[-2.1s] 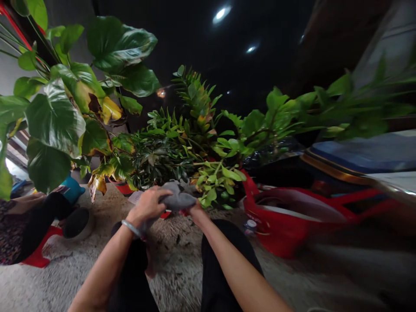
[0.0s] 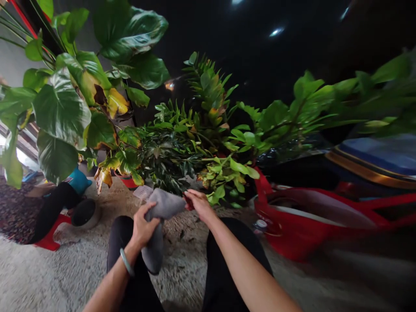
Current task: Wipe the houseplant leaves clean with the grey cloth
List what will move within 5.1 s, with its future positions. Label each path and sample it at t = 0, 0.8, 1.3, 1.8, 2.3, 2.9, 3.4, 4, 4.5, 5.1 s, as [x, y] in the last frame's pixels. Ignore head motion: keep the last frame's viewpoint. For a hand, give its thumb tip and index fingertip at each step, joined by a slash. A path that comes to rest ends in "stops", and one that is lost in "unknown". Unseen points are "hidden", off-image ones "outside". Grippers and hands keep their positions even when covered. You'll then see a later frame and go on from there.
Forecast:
grey cloth: [158, 217] [161, 180] [168, 184] [159, 194] [160, 230] [154, 213] [163, 233] [179, 197] [174, 202] [177, 174]
left hand: [155, 216]/[155, 203] [159, 192]/[153, 180] [165, 188]/[168, 171] [154, 195]/[156, 179] [154, 218]/[150, 204] [146, 205]/[138, 194] [159, 217]/[153, 205] [176, 196]/[181, 180] [172, 202]/[176, 186] [174, 178]/[175, 161]
right hand: [182, 191]/[183, 194] [182, 194]/[182, 196] [181, 195]/[182, 199] [181, 198]/[181, 200] [181, 196]/[180, 197] [183, 196]/[181, 198] [183, 196]/[182, 198] [182, 198]/[184, 203] [181, 197]/[183, 202] [180, 197]/[180, 199]

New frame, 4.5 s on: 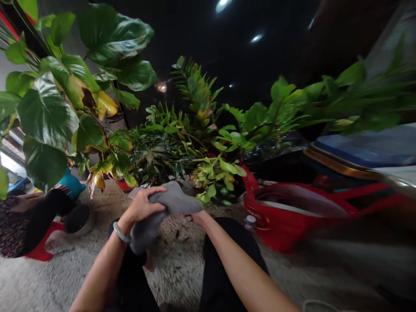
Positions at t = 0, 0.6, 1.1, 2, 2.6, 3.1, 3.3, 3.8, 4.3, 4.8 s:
grey cloth: [166, 205] [168, 176] [165, 198] [142, 210] [140, 202] [135, 185] [150, 232] [146, 206] [172, 175] [167, 173]
left hand: [164, 205]/[167, 188] [165, 180]/[165, 164] [157, 203]/[159, 187] [140, 198]/[135, 189] [139, 195]/[134, 186] [132, 188]/[126, 179] [150, 214]/[146, 205] [144, 200]/[138, 191] [169, 184]/[170, 171] [163, 183]/[164, 170]
right hand: [174, 199]/[176, 204] [173, 198]/[173, 201] [176, 198]/[175, 201] [173, 200]/[172, 201] [173, 197]/[172, 199] [175, 196]/[173, 197] [176, 197]/[175, 198] [176, 197]/[174, 198] [170, 203]/[170, 205] [170, 206]/[167, 208]

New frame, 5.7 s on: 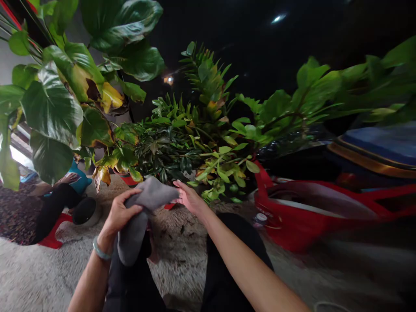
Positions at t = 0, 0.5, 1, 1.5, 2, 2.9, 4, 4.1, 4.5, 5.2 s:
grey cloth: [144, 208] [149, 223] [153, 215] [143, 193] [141, 168] [176, 197] [164, 199] [156, 174] [148, 208] [147, 212]
left hand: [141, 206]/[141, 192] [151, 210]/[149, 199] [152, 201]/[148, 193] [141, 183]/[136, 175] [137, 171]/[130, 162] [179, 198]/[186, 184] [163, 199]/[165, 186] [150, 181]/[148, 168] [143, 195]/[140, 187] [142, 199]/[138, 192]
right hand: [177, 181]/[173, 185] [172, 181]/[177, 185] [175, 186]/[181, 189] [175, 186]/[182, 188] [174, 187]/[182, 188] [174, 193]/[177, 198] [174, 195]/[179, 201] unknown

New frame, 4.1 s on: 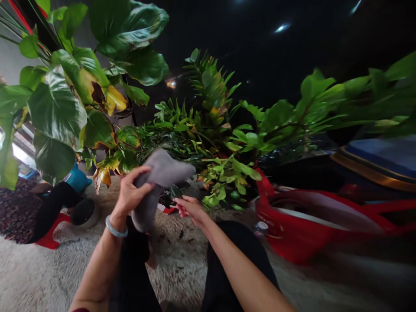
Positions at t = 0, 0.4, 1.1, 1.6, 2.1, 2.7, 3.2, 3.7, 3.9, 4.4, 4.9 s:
grey cloth: [157, 179] [148, 212] [146, 216] [150, 222] [151, 218] [174, 198] [176, 183] [140, 175] [151, 224] [147, 205] [158, 201]
left hand: [151, 185]/[149, 171] [143, 199]/[140, 190] [142, 202]/[138, 195] [149, 207]/[145, 200] [149, 204]/[145, 196] [174, 199]/[177, 187] [170, 186]/[172, 174] [137, 178]/[132, 170] [147, 207]/[143, 199] [145, 197]/[142, 190] unknown

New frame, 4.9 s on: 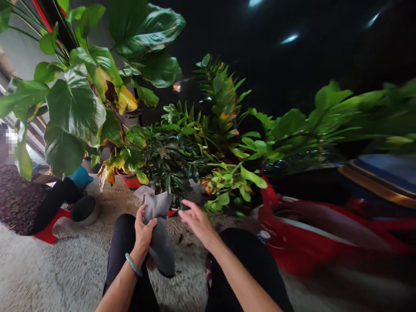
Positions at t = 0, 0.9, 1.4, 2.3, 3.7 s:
grey cloth: [162, 201] [188, 195] [191, 191] [157, 174] [166, 219]
right hand: [177, 214]/[178, 205] [186, 202]/[199, 187] [191, 194]/[205, 181] [157, 189]/[160, 168] [162, 215]/[159, 195]

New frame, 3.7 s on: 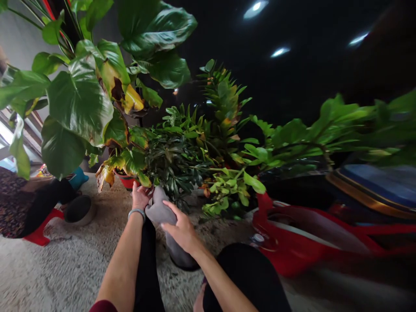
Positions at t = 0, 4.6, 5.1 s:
grey cloth: [169, 224] [170, 212] [180, 229]
left hand: [135, 182]/[146, 183] [152, 183]/[149, 181] [157, 187]/[154, 183]
right hand: [165, 219]/[162, 198] [167, 212]/[169, 190] [177, 223]/[180, 201]

